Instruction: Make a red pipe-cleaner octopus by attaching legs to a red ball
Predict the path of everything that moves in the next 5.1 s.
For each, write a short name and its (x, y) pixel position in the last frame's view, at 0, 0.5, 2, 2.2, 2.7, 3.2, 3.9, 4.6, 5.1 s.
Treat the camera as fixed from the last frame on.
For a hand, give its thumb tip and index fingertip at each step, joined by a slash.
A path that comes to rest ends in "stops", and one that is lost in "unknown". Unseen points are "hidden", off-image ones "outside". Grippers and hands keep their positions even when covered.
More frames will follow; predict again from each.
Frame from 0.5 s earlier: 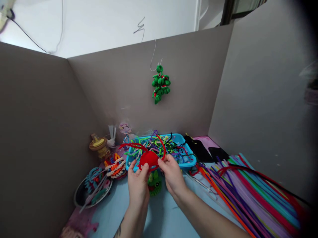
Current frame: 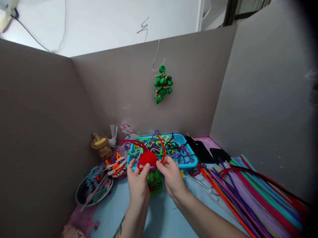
left hand: (149, 163)/(135, 159) (148, 163)/(144, 161) (144, 162)/(140, 158) (141, 163)/(138, 158) (145, 165)/(142, 159) (145, 165)/(143, 160) stops
right hand: (157, 161)/(162, 166) (158, 159)/(162, 163) (168, 157)/(160, 154) (168, 155)/(162, 155) (160, 157)/(165, 157) (157, 165)/(162, 165) (157, 167)/(152, 169) (167, 159)/(162, 153) (165, 160)/(159, 160)

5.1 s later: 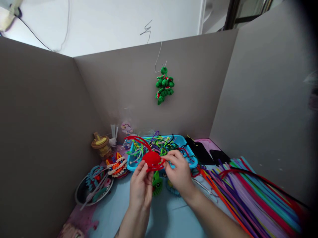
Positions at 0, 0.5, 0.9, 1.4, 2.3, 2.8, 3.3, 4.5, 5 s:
left hand: (146, 167)/(143, 162) (142, 165)/(139, 161) (150, 166)/(146, 163) (149, 165)/(144, 161) (149, 166)/(144, 164) (150, 165)/(145, 163) (146, 164)/(141, 163) (155, 166)/(150, 160) (152, 165)/(150, 164)
right hand: (165, 161)/(160, 160) (164, 163)/(158, 154) (155, 171)/(149, 170) (151, 210)/(142, 215) (156, 163)/(157, 164) (157, 163)/(157, 166) (158, 162)/(159, 164) (160, 159)/(157, 158) (162, 159)/(163, 159)

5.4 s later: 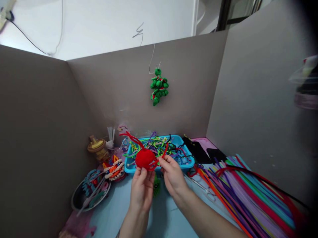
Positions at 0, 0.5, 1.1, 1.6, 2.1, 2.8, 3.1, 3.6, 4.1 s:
red woven pipe-cleaner ball with loose stems: (146, 159) (150, 159) (147, 160) (149, 158) (149, 162) (145, 163) (145, 163) (155, 156) (154, 170)
left hand: (147, 166)/(143, 163) (148, 166)/(139, 164) (147, 167)/(142, 166) (143, 165)/(138, 164) (142, 163)/(142, 160) (138, 166)/(137, 166) (138, 166)/(138, 166) (157, 170)/(157, 172) (147, 171)/(149, 172)
right hand: (159, 157)/(161, 160) (159, 157)/(162, 160) (156, 163)/(159, 165) (155, 163)/(156, 164) (157, 166)/(156, 164) (151, 169)/(153, 167) (151, 167)/(151, 165) (160, 161)/(160, 163) (158, 174)/(161, 174)

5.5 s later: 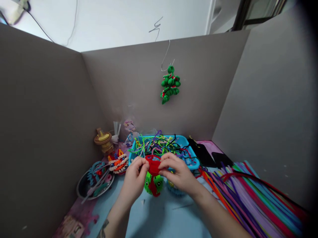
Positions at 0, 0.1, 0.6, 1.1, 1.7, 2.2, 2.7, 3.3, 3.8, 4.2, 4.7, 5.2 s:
red woven pipe-cleaner ball with loose stems: (154, 167) (154, 166) (157, 168) (156, 179) (162, 157) (154, 159) (152, 171) (151, 175) (152, 173) (153, 170) stops
left hand: (149, 163)/(148, 171) (149, 163)/(149, 172) (152, 165)/(153, 173) (149, 170)/(152, 176) (156, 170)/(157, 173) (144, 158)/(146, 152) (148, 159)/(147, 166) (147, 161)/(143, 170) (146, 160)/(148, 165) (144, 163)/(149, 162) stops
right hand: (159, 171)/(158, 171) (160, 171)/(159, 171) (159, 172)/(159, 168) (157, 177)/(157, 175) (167, 155)/(167, 152) (155, 168)/(159, 163) (168, 159)/(162, 154) (166, 164)/(160, 164) (159, 170)/(162, 170) (156, 172)/(157, 174) (150, 184)/(148, 172) (147, 183)/(146, 166)

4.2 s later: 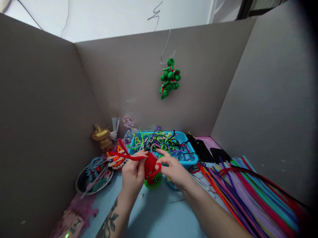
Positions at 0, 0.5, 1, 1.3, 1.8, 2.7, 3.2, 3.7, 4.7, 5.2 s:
left hand: (143, 159)/(148, 158) (142, 160)/(148, 158) (143, 160)/(148, 158) (141, 157)/(145, 155) (140, 156)/(145, 155) (140, 156)/(142, 162) (142, 161)/(148, 159) stops
right hand: (155, 167)/(155, 170) (149, 179)/(147, 167) (146, 179)/(145, 162) (151, 172)/(147, 160) (156, 167)/(152, 162) (163, 165)/(154, 164) (159, 161)/(157, 161) (161, 160)/(161, 160) (157, 165)/(159, 164) (156, 168)/(158, 162)

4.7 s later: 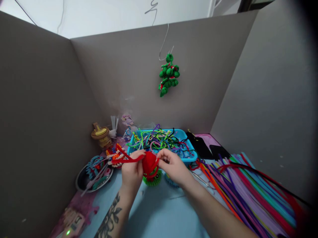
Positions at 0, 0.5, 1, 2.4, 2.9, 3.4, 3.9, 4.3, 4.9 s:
left hand: (140, 157)/(146, 157) (140, 157)/(146, 156) (140, 155)/(143, 155) (138, 160)/(143, 158) (140, 160)/(145, 159) (140, 159)/(145, 158) (140, 160)/(145, 159) (140, 157)/(143, 156) (145, 166)/(149, 165)
right hand: (157, 162)/(158, 161) (155, 165)/(157, 160) (152, 173)/(151, 154) (157, 156)/(156, 150) (157, 159)/(156, 153) (154, 165)/(154, 164) (155, 159)/(156, 167) (159, 158)/(156, 159) (163, 153)/(163, 156)

